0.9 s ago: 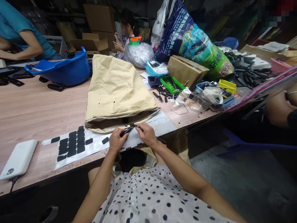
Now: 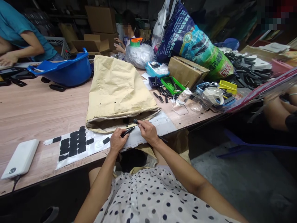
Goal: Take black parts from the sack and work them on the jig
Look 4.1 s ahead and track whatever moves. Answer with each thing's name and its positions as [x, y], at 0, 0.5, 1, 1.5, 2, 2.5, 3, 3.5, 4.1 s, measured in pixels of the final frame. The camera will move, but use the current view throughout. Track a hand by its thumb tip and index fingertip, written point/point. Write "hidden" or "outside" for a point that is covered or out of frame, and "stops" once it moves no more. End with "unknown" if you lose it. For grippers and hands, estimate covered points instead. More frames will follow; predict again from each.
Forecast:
small hammer with black handle: [152, 132] [158, 126] [158, 126] [158, 126] [157, 126] [158, 126] [146, 137] [149, 136] [158, 126]
black plastic part: [127, 131] [127, 131] [129, 162] hidden hidden hidden hidden hidden hidden
black plastic part: hidden hidden hidden hidden [119, 125] [126, 132] stops
left hand: [127, 134]/[127, 132] [126, 133]/[127, 132] [131, 163]/[133, 164] [124, 123]/[125, 126] [120, 127]/[119, 127] [126, 134]/[126, 132] stops
right hand: [140, 125]/[135, 121] [144, 119]/[142, 120] [143, 120]/[142, 120] [143, 120]/[142, 120] [143, 120]/[142, 120] [143, 119]/[142, 120] [132, 131]/[128, 127] [134, 130]/[130, 127] [143, 119]/[142, 120]

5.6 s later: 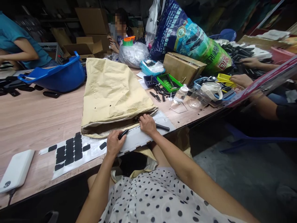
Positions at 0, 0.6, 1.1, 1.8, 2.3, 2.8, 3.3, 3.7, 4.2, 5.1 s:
small hammer with black handle: [156, 126] [146, 137] [146, 137] [157, 123] [157, 123] [156, 125] [156, 124] [157, 124] [157, 127] [151, 136]
black plastic part: [123, 134] [124, 133] [124, 132] [123, 132] [134, 160] hidden hidden hidden hidden hidden
left hand: [124, 134]/[123, 133] [125, 135]/[124, 134] [125, 134]/[125, 133] [124, 133]/[124, 134] [135, 162]/[135, 163] [113, 122]/[112, 124] [111, 124]/[110, 124] [123, 133]/[122, 133] [126, 136]/[126, 136] [127, 136]/[127, 136]
right hand: [140, 121]/[139, 121] [132, 131]/[128, 128] [132, 131]/[128, 129] [142, 120]/[141, 120] [142, 120]/[140, 120] [141, 120]/[140, 120] [141, 120]/[140, 120] [141, 120]/[140, 120] [140, 122]/[138, 121] [136, 130]/[132, 129]

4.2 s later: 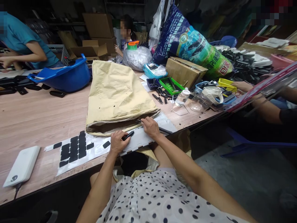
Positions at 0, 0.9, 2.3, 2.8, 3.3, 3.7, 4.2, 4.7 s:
small hammer with black handle: [158, 128] [152, 137] [160, 123] [161, 125] [160, 124] [161, 124] [162, 126] [147, 140]
right hand: [142, 122]/[140, 122] [138, 131]/[134, 129] [145, 121]/[144, 121] [145, 121]/[144, 121] [144, 121]/[143, 121] [145, 121]/[144, 121] [145, 121]/[143, 121] [133, 135]/[128, 132]

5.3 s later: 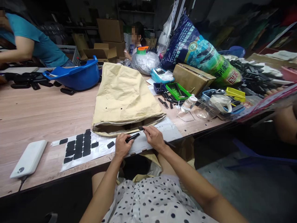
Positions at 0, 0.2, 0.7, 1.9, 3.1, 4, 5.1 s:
small hammer with black handle: [158, 138] [166, 130] [166, 130] [165, 130] [151, 142] [164, 134] [164, 132]
black plastic part: [132, 137] [133, 137] [144, 161] hidden hidden hidden hidden
black plastic part: hidden hidden hidden hidden [131, 136] [133, 136] [139, 162]
left hand: [131, 139]/[131, 138] [132, 139]/[131, 138] [141, 160]/[143, 159] [121, 127]/[120, 129] [131, 138]/[131, 137] [131, 138]/[131, 137] [139, 161]/[139, 162]
right hand: [145, 130]/[141, 127] [150, 126]/[146, 125] [151, 126]/[149, 125] [150, 126]/[148, 125] [137, 135]/[133, 132] [148, 126]/[144, 124] [149, 126]/[148, 126]

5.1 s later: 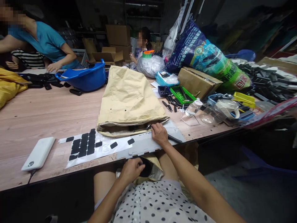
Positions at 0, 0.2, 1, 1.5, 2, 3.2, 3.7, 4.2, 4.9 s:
small hammer with black handle: [167, 135] [167, 135] [166, 135] [167, 135] [167, 136] [154, 144] [166, 135] stops
black plastic part: hidden hidden [130, 133] [135, 144] [134, 137] [132, 137] [134, 136] [143, 166] hidden
left hand: [140, 163]/[141, 164] [133, 134]/[134, 135] [131, 133]/[132, 133] [135, 144]/[136, 141] [134, 138]/[134, 135] [132, 138]/[134, 136] [133, 138]/[133, 137] [140, 167]/[142, 167] [135, 128]/[134, 129]
right hand: [152, 128]/[151, 128] [152, 129]/[151, 128] [152, 129]/[150, 128] [152, 128]/[151, 128] [152, 128]/[150, 127] [140, 136]/[137, 134] [151, 128]/[149, 127] stops

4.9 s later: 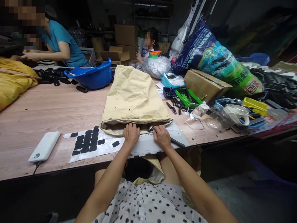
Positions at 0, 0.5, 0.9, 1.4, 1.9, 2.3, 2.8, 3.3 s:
small hammer with black handle: [168, 138] [169, 138] [169, 138] [169, 138] [158, 147] [159, 146] [168, 138] [171, 137]
black plastic part: hidden hidden [139, 138] [138, 138] [136, 137] [137, 137] [138, 138] [142, 147]
left hand: [137, 128]/[137, 129] [135, 127]/[135, 128] [138, 139]/[139, 138] [137, 140]/[138, 137] [137, 139]/[138, 137] [137, 139]/[139, 136] [138, 140]/[139, 137] [142, 150]/[143, 147]
right hand: [154, 130]/[153, 129] [155, 130]/[153, 129] [155, 130]/[153, 129] [156, 131]/[155, 130] [145, 139]/[141, 135] [147, 136]/[143, 133] [155, 131]/[152, 128] [157, 130]/[154, 129]

